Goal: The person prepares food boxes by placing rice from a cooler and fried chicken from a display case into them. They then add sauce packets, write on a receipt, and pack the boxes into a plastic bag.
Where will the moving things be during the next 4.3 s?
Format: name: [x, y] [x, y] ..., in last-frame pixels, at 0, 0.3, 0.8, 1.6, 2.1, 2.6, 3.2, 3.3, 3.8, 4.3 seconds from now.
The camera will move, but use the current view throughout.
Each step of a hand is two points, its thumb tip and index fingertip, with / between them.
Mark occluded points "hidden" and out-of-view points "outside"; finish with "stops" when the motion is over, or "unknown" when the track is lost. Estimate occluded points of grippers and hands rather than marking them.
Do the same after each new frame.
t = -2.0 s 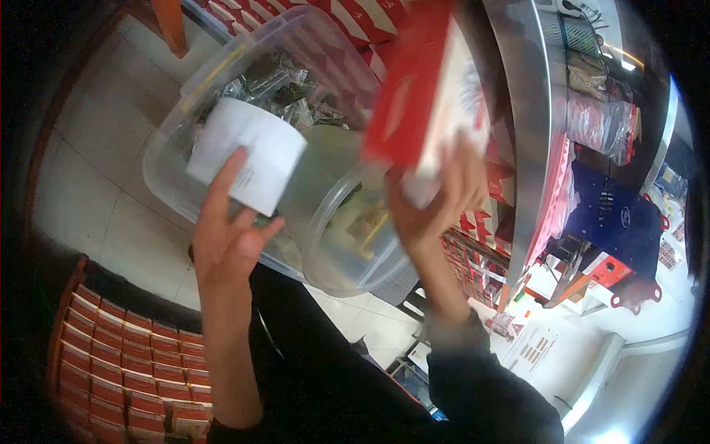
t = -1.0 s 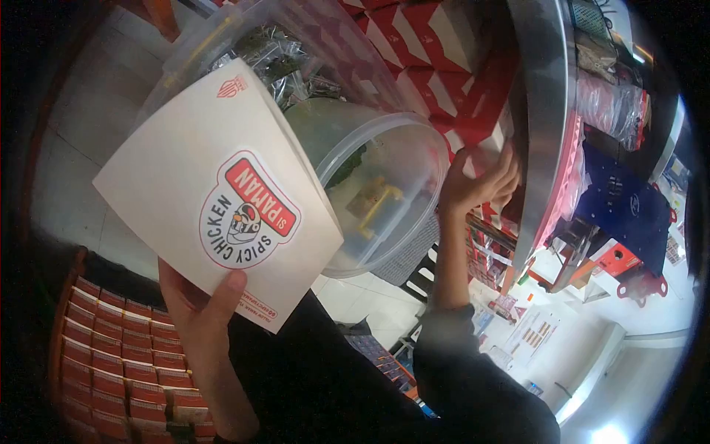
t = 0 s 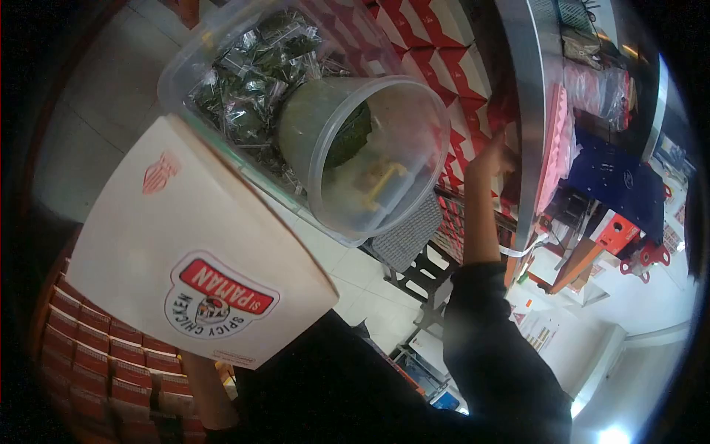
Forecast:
red and white food box: [185, 167] [176, 180] outside hidden hidden hidden hidden hidden hidden hidden
red and white food box: [200, 244] [222, 286] [248, 437] outside outside outside outside outside outside hidden
left hand: [178, 293]/[173, 276] [200, 321]/[192, 301] outside/[216, 435] outside unknown
right hand: [497, 120]/[506, 138] [495, 113]/[497, 130] [500, 348]/[497, 284] unknown

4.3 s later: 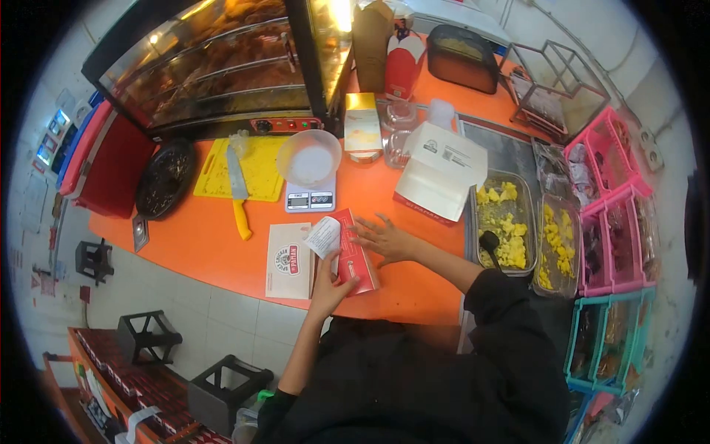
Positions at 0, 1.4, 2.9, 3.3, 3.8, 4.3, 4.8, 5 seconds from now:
white paper receipt: [324, 236] hidden [241, 307] [253, 298] [272, 284] [274, 291] [317, 255] [327, 248]
red and white food box: [290, 261] [290, 261] [290, 274] [309, 287] [356, 259] [313, 202] stops
red and white food box: [355, 253] [368, 252] [422, 213] stops
left hand: [355, 275]/[340, 248] [288, 289]/[302, 269] [264, 314]/[240, 303] [265, 301]/[281, 282] [281, 299]/[257, 277] [294, 319]/[243, 282] [332, 289]/[253, 243] [340, 287]/[260, 235]
right hand: [380, 265]/[348, 240] [418, 226]/[408, 213] [306, 298]/[276, 258] [345, 257]/[334, 253] [365, 216]/[357, 208] [360, 216]/[358, 193] [478, 173]/[480, 164] [455, 148]/[447, 154]

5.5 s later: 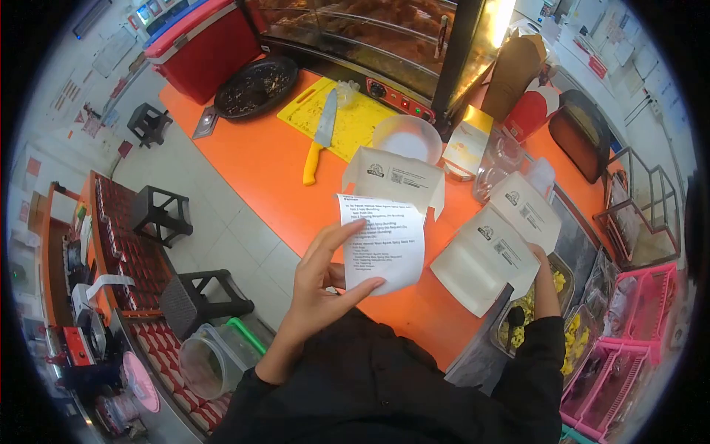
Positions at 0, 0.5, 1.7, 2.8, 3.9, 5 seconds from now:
white paper receipt: [383, 244] [279, 232] [117, 127] [131, 69] [151, 40] [156, 42]
blue cooler with hinged lid: hidden hidden [117, 72] [154, 47] [183, 36] [194, 44]
left hand: [372, 280]/[347, 207] [288, 275]/[224, 214] [119, 136]/[107, 134] [129, 75]/[128, 69] [149, 46]/[149, 38] [153, 48]/[153, 42]
right hand: [506, 242]/[500, 243] [564, 226]/[564, 211] [137, 65]/[133, 66] [149, 41]/[154, 40] [138, 3]/outside [168, 55]/[173, 53]

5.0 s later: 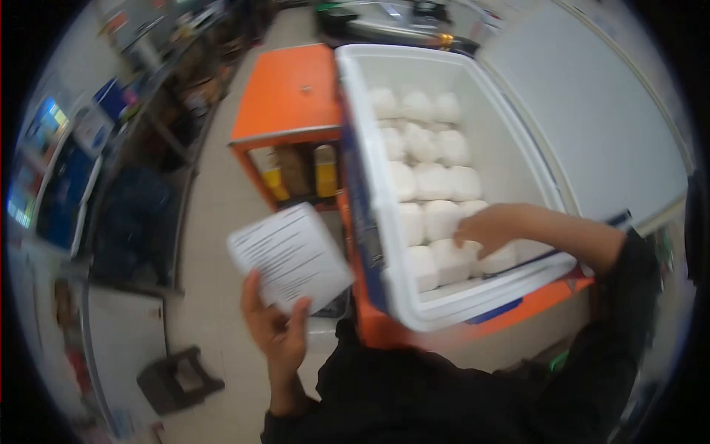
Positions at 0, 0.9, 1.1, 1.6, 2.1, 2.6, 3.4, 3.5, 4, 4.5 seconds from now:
white paper receipt: [291, 261] [276, 215] [318, 167] [281, 240] [276, 278] [297, 275] [382, 345] [385, 351] [424, 358] hidden
paper-wrapped rice portion: [495, 255] [491, 232] [461, 181] [253, 281] [253, 302] [273, 302] hidden hidden hidden hidden
paper-wrapped rice portion: [419, 268] [419, 268] [419, 268] [419, 268] [419, 268] [423, 259] [359, 372] [365, 381] [412, 388] [432, 393]
paper-wrapped rice portion: [450, 261] [450, 261] [450, 261] [450, 261] [450, 261] [446, 259] [438, 256] [438, 252] [463, 233] [469, 372]
left hand: [298, 296]/[254, 269] [287, 248]/[258, 212] [310, 261]/[275, 187] [241, 289]/[245, 265] [246, 297]/[257, 287] [268, 304]/[272, 290] [317, 378]/[337, 353] [321, 386]/[340, 360] [392, 392]/[383, 364] [404, 383]/[399, 352]
right hand: [481, 258]/[461, 246] [508, 240]/[493, 212] [471, 208]/[444, 144] [416, 159]/[424, 118] [427, 135]/[419, 123] [419, 282]/[417, 245] [465, 274]/[432, 242] [463, 274]/[432, 241] [490, 262]/[458, 210] [492, 396]/[466, 347]

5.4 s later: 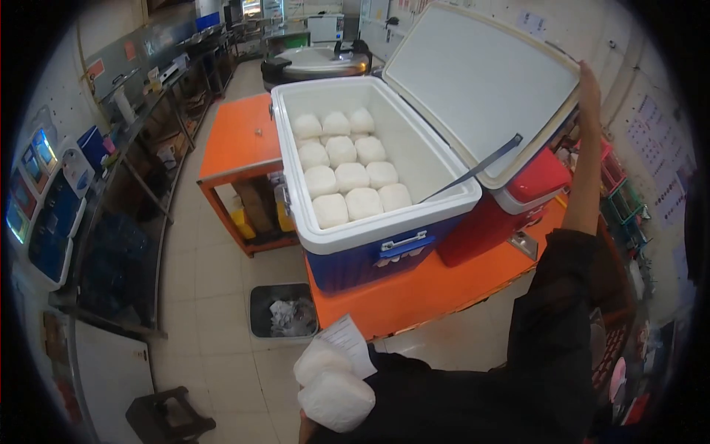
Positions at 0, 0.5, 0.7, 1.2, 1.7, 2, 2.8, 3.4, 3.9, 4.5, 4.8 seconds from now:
white paper receipt: hidden hidden hidden hidden [601, 291] [604, 256] [596, 191] [598, 179] [593, 167] [593, 196] [589, 206]
blue cooler with hinged lid: [372, 183] [365, 191] [358, 191] [357, 184] [357, 184] hidden hidden hidden hidden hidden hidden
paper-wrapped rice portion: hidden hidden hidden hidden [588, 292] [595, 252] [597, 198] [599, 186] [599, 173] [579, 170] hidden
paper-wrapped rice portion: hidden hidden hidden hidden [578, 313] [591, 268] [598, 207] [595, 180] [583, 193] stops
paper-wrapped rice portion: hidden hidden hidden [450, 381] [605, 304] [610, 273] [575, 197] stops
right hand: [585, 63]/[579, 58] [513, 8]/outside [347, 143]/[330, 116] [475, 385]/[469, 351] [615, 303]/[615, 293] [621, 273]/[614, 261] [581, 197]/[578, 192] [599, 183]/[597, 175] [606, 175]/[602, 167] [581, 172]/[576, 167] [583, 168]/[578, 165]

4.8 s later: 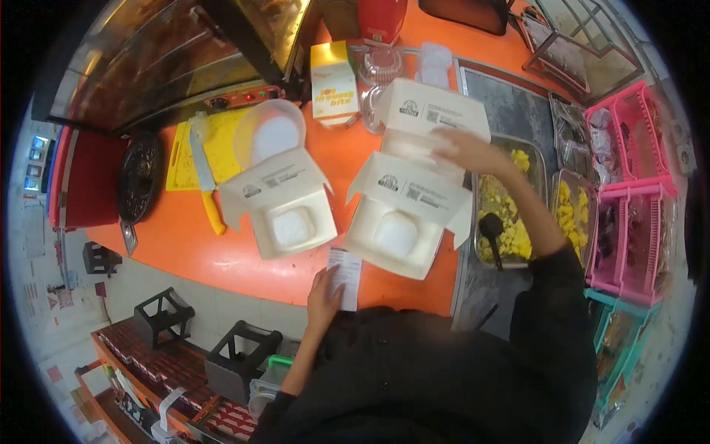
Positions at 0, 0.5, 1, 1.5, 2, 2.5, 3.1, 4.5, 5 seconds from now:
white paper receipt: [344, 279] [356, 291] [393, 301] [411, 308] stops
red and white food box: [404, 215] [409, 211] [407, 235] stops
clear packet of orange sauce: hidden hidden hidden hidden [481, 374] [480, 365] [502, 369] outside [522, 442]
left hand: [342, 284]/[336, 266] [354, 301]/[354, 288] [387, 295]/[390, 283] [499, 339]/[509, 335] [490, 365]/[478, 367] [491, 360]/[478, 362] [502, 364]/[498, 358] outside [517, 433]/[537, 434]
right hand: [435, 157]/[434, 137] [403, 268]/[401, 263] [539, 349]/[542, 345] [600, 363]/[600, 364] [487, 372]/[482, 369] [486, 366]/[479, 368] [506, 378]/[500, 378] outside [512, 443]/[543, 427]

